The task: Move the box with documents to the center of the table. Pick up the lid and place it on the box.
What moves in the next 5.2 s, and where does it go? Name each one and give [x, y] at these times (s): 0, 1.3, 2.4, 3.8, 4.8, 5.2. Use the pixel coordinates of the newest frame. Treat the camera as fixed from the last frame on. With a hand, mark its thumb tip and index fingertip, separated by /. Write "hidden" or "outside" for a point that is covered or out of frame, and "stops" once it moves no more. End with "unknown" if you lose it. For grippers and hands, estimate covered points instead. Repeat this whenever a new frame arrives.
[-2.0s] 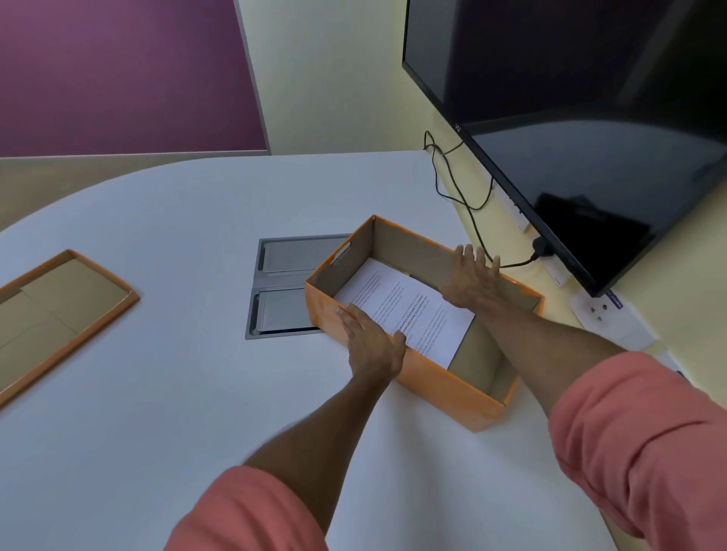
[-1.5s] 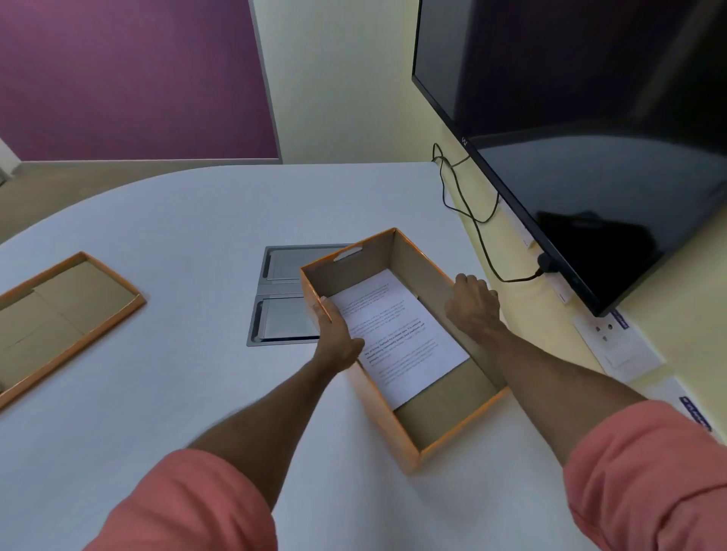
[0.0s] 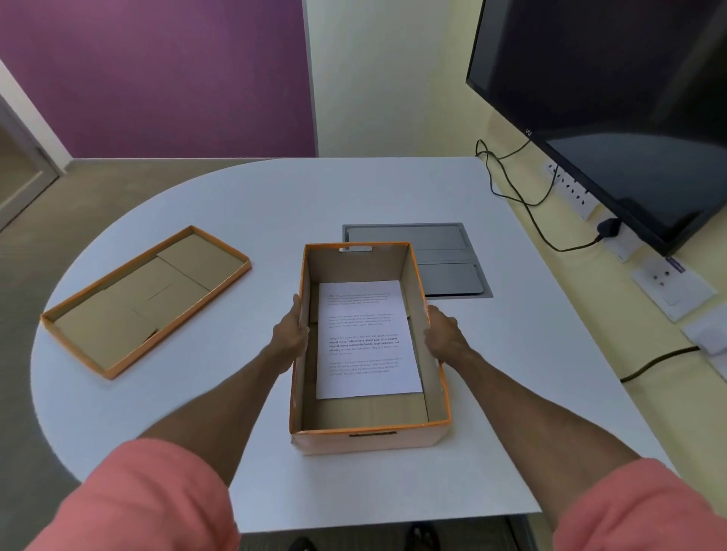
orange box lid: [148, 298] [148, 298] [193, 319] [228, 271] [353, 247] [357, 234]
left hand: [306, 326]/[297, 293] [111, 351]/[99, 336] [206, 370]/[193, 386] [130, 302]/[122, 288] [304, 189]/[288, 193] [318, 150]/[319, 175]
right hand: [428, 331]/[426, 314] [162, 339]/[181, 312] [210, 333]/[224, 337] [259, 264]/[255, 263] [306, 138]/[328, 176] [350, 140]/[348, 144]

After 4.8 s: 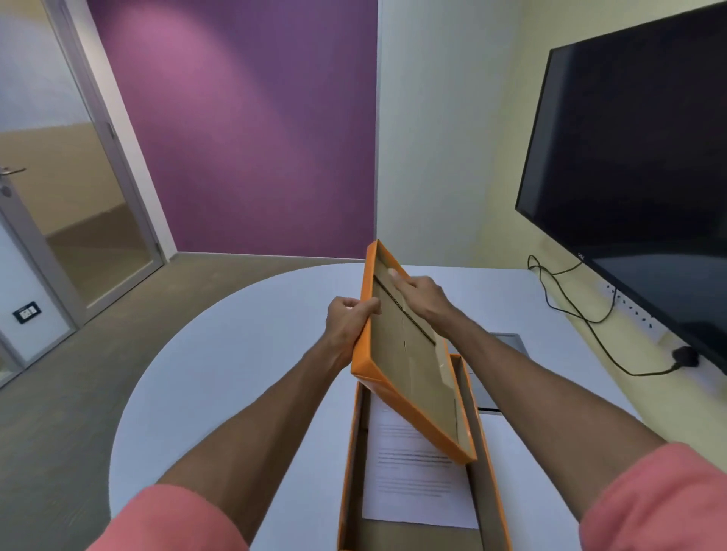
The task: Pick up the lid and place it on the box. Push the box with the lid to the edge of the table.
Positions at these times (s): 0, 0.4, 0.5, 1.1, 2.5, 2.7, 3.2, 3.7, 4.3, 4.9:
orange box lid: [411, 352] [420, 340] [420, 337] [405, 325] [420, 437] [421, 447] [418, 451] stops
left hand: [382, 305]/[367, 306] [397, 277]/[393, 293] [374, 284]/[376, 304] [341, 318]/[348, 333] [367, 411]/[358, 404] [366, 424]/[360, 415] [370, 445]/[352, 429] [370, 445]/[352, 431] [412, 411]/[392, 382] [411, 420]/[393, 387]
right hand: [388, 268]/[404, 297] [422, 269]/[420, 272] [436, 265]/[430, 266] [465, 283]/[466, 292] [469, 421]/[472, 414] [471, 432]/[478, 422] [463, 449]/[491, 432] [463, 453]/[489, 435] [432, 406]/[448, 380] [434, 410]/[448, 382]

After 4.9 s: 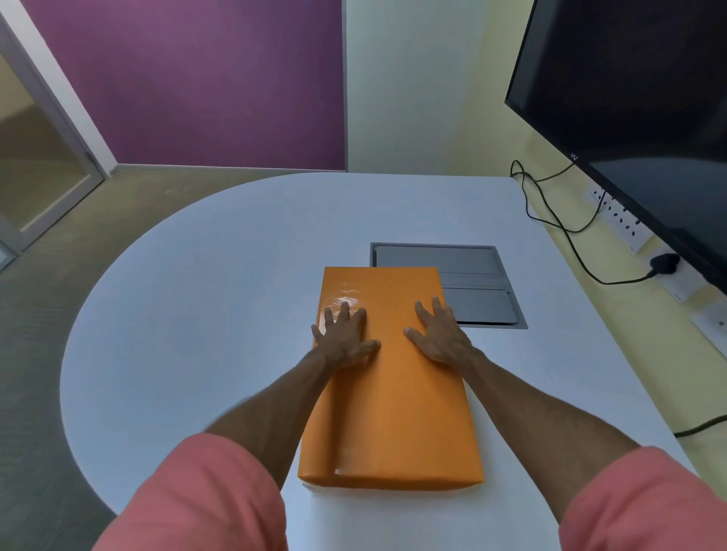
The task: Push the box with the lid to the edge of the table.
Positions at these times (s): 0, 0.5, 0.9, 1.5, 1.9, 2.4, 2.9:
orange cardboard box with documents: [389, 491] [384, 493] [384, 499] [537, 534] outside outside outside
orange box lid: [386, 370] [389, 374] [393, 376] [501, 390] [591, 417] [654, 440] [669, 442]
left hand: [380, 340]/[362, 307] [334, 350]/[316, 349] [339, 350]/[322, 350] [448, 366]/[427, 365] [534, 388]/[504, 386] [594, 409]/[557, 404] [609, 412]/[566, 404]
right hand: [405, 328]/[422, 299] [426, 352]/[452, 350] [436, 355]/[451, 354] [553, 368]/[557, 363] [650, 399]/[652, 390] [718, 424]/[718, 411] outside

